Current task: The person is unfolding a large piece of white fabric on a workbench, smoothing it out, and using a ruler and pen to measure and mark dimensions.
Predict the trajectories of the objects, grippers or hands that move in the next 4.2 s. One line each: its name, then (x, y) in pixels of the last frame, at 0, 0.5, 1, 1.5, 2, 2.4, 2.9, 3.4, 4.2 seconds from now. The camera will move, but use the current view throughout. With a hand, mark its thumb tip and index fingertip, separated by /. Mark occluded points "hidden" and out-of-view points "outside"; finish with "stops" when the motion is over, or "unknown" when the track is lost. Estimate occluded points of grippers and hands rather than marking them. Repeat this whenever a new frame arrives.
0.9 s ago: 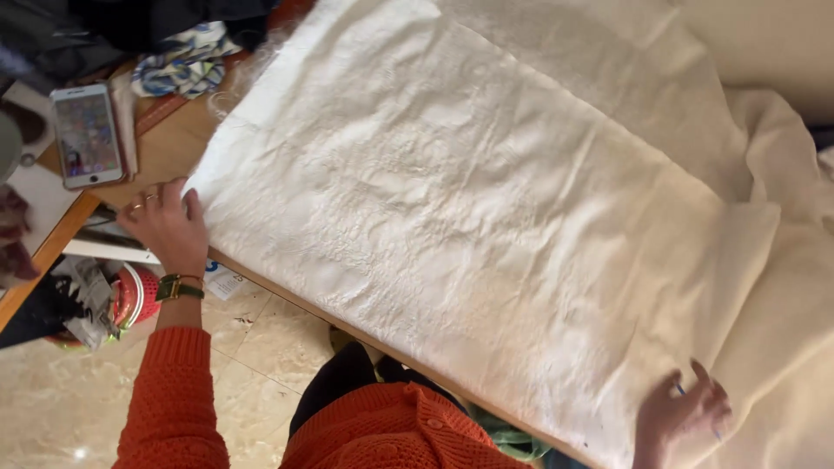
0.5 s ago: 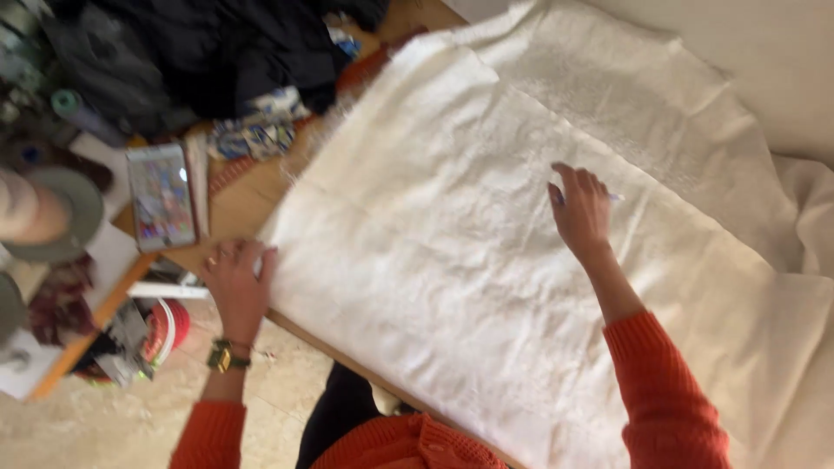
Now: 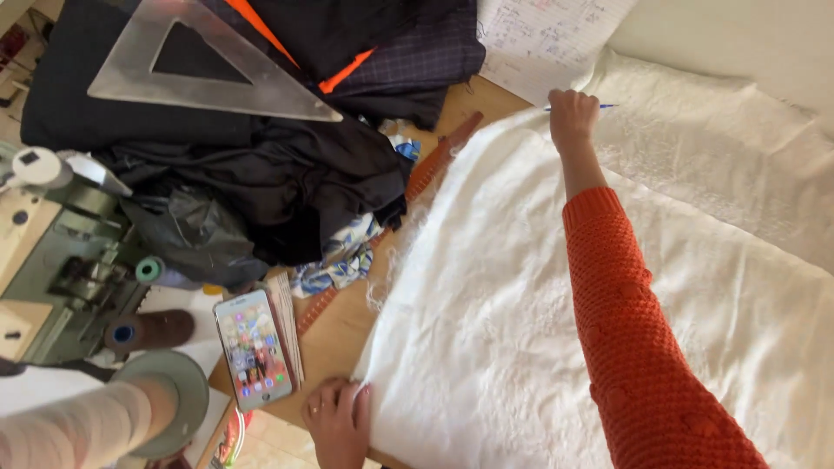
large white fabric: (625, 300) (636, 291) (631, 318) stops
blue pen: (581, 107) (546, 103) (550, 303) (595, 425) (572, 444) (397, 252) (368, 165) outside outside
clear triangular set square: (198, 68) (198, 68) (198, 68) (198, 68) (198, 68) (198, 68) (201, 127) (437, 424) (430, 425)
clear straight ruler with red markings: hidden hidden hidden hidden (335, 379) (328, 356) (330, 355) (340, 343) (331, 362)
left hand: (364, 384)/(358, 383) (362, 380)/(356, 377) (353, 375)/(334, 397) (333, 445)/(310, 439) (308, 445)/(291, 434) (289, 442)/(275, 422) (291, 459)/(290, 439) (363, 419)/(358, 401) (374, 424)/(382, 390)
right hand: (563, 111)/(553, 92) (516, 96)/(523, 63) (519, 289)/(524, 269) (554, 402)/(559, 379) (529, 428)/(532, 405) (360, 251)/(369, 223) (346, 134)/(340, 124) (541, 457)/(543, 440) outside/(500, 454)

